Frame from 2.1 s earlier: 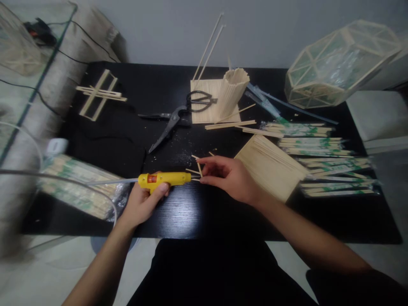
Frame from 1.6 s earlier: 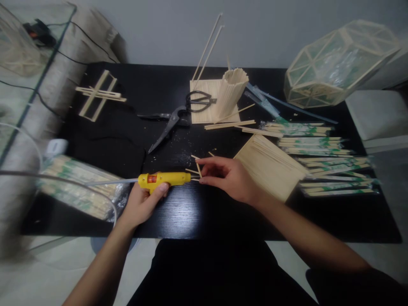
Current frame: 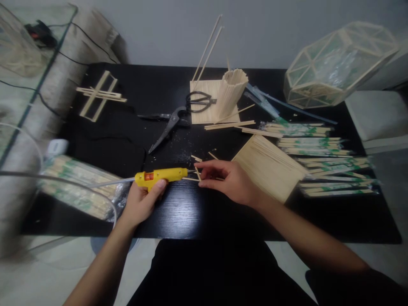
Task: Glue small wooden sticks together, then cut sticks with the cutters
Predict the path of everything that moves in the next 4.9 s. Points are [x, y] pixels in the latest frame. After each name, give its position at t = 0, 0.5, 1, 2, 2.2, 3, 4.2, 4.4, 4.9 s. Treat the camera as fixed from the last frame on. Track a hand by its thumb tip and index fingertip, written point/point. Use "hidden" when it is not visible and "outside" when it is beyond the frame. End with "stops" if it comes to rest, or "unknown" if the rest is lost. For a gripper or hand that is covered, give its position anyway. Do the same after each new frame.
yellow hot glue gun: [159, 177] [158, 175] [143, 131] [157, 131] stops
short wooden stick: [198, 173] [198, 172] [210, 161] [207, 173] [207, 175] [204, 176] [196, 180] [196, 181] [188, 182]
left hand: [164, 180]/[159, 195] [165, 177]/[165, 190] [152, 139]/[149, 134] [193, 165]/[193, 162] [199, 171]/[201, 169] [204, 174]/[204, 178] [190, 179]/[189, 177] [190, 182]/[189, 181] [184, 182]/[182, 183]
right hand: [198, 186]/[193, 166] [200, 186]/[195, 165] [211, 174]/[206, 154] [212, 186]/[201, 164] [211, 189]/[200, 166] [207, 190]/[198, 166] [202, 185]/[202, 184] [202, 183]/[202, 182] [207, 173]/[201, 172]

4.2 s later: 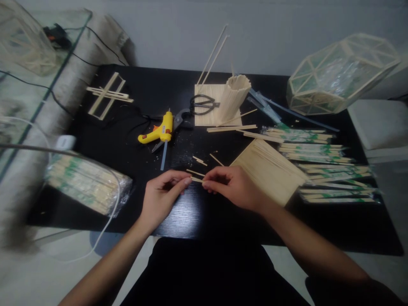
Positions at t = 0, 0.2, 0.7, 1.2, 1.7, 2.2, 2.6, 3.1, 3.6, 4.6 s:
short wooden stick: [197, 180] [196, 181] [188, 181] [187, 180] [187, 180] [187, 179] [187, 179] [187, 178] [189, 175] [186, 179]
long thin wooden stick: [200, 174] [200, 174] [202, 174] [196, 174] [194, 178] [193, 179] [194, 179] [195, 178] [198, 175] [193, 178]
left hand: [191, 179]/[190, 177] [190, 182]/[189, 181] [185, 182]/[183, 183] [182, 180]/[181, 183] [180, 179]/[180, 182] [180, 179]/[180, 182] [181, 178]/[181, 181] [182, 181]/[180, 175] [179, 182]/[181, 176] [178, 189]/[182, 188]
right hand: [202, 185]/[202, 184] [202, 184]/[202, 182] [208, 174]/[202, 173] [203, 176]/[194, 175] [200, 180]/[191, 178] [201, 181]/[191, 179] [201, 181]/[191, 180] [201, 180]/[192, 179] [205, 174]/[197, 176] [199, 178]/[193, 180]

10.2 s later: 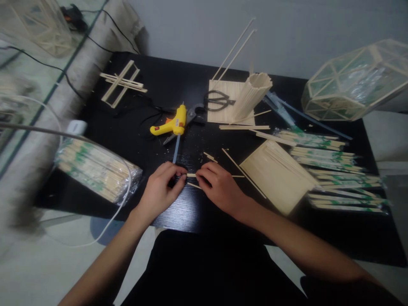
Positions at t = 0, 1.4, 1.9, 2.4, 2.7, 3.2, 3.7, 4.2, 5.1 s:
left hand: [185, 176]/[187, 174] [188, 175]/[189, 176] [188, 175]/[190, 176] [190, 176]/[192, 176] [191, 176]/[193, 176] [190, 176]/[193, 176] [191, 175]/[193, 175] [170, 152]/[173, 151] [173, 133]/[173, 124]
right hand: [198, 175]/[195, 180] [196, 175]/[195, 179] [196, 175]/[195, 181] [197, 175]/[195, 180] [197, 175]/[195, 181] [196, 175]/[195, 181] [196, 176]/[195, 180] [206, 175]/[204, 177] [207, 173]/[204, 179]

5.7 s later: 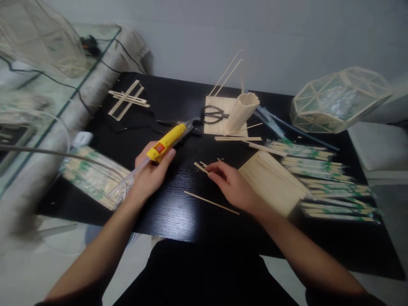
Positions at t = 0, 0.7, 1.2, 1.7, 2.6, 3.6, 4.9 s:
yellow hot glue gun: [167, 143] [177, 161] [179, 162] [178, 162] [174, 159] [168, 140] [163, 143]
short wooden stick: [201, 167] [211, 155] [211, 154] [211, 154] [209, 156] [201, 163] [192, 188]
long thin wooden stick: [213, 175] [221, 179] [219, 178] [219, 178] [218, 179] [218, 183] [200, 190]
long thin wooden stick: [212, 202] [212, 202] [212, 202] [212, 202] [212, 202] [212, 202] [199, 198]
left hand: [172, 151]/[170, 148] [182, 168]/[180, 166] [184, 168]/[178, 171] [183, 169]/[179, 171] [179, 166]/[176, 166] [166, 152]/[166, 141] [183, 195]/[181, 194]
right hand: [209, 173]/[205, 172] [212, 164]/[209, 163] [213, 163]/[209, 162] [212, 164]/[209, 163] [211, 165]/[208, 163] [209, 173]/[205, 171] [202, 190]/[196, 192]

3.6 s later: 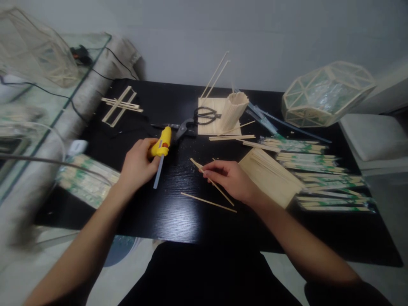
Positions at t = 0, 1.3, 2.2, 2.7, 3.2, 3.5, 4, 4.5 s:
short wooden stick: [196, 164] [188, 189] [190, 189] [190, 188] [189, 189] stops
long thin wooden stick: [213, 183] [197, 191] [198, 190] [198, 189] [197, 190] [197, 190] [207, 192] [207, 192]
long thin wooden stick: [209, 202] [197, 199] [196, 194] [197, 194] [197, 193] [197, 193] [205, 195] [205, 195]
left hand: [161, 155]/[161, 144] [179, 197]/[177, 195] [183, 194]/[180, 195] [183, 194]/[180, 195] [183, 193]/[180, 195] [183, 192]/[180, 195] [182, 193]/[185, 187] [182, 191]/[184, 192]
right hand: [203, 173]/[200, 171] [199, 190]/[192, 192] [200, 191]/[196, 193] [200, 190]/[196, 192] [201, 190]/[196, 192] [200, 189]/[194, 192] [192, 191]/[191, 192] [191, 191]/[193, 195]

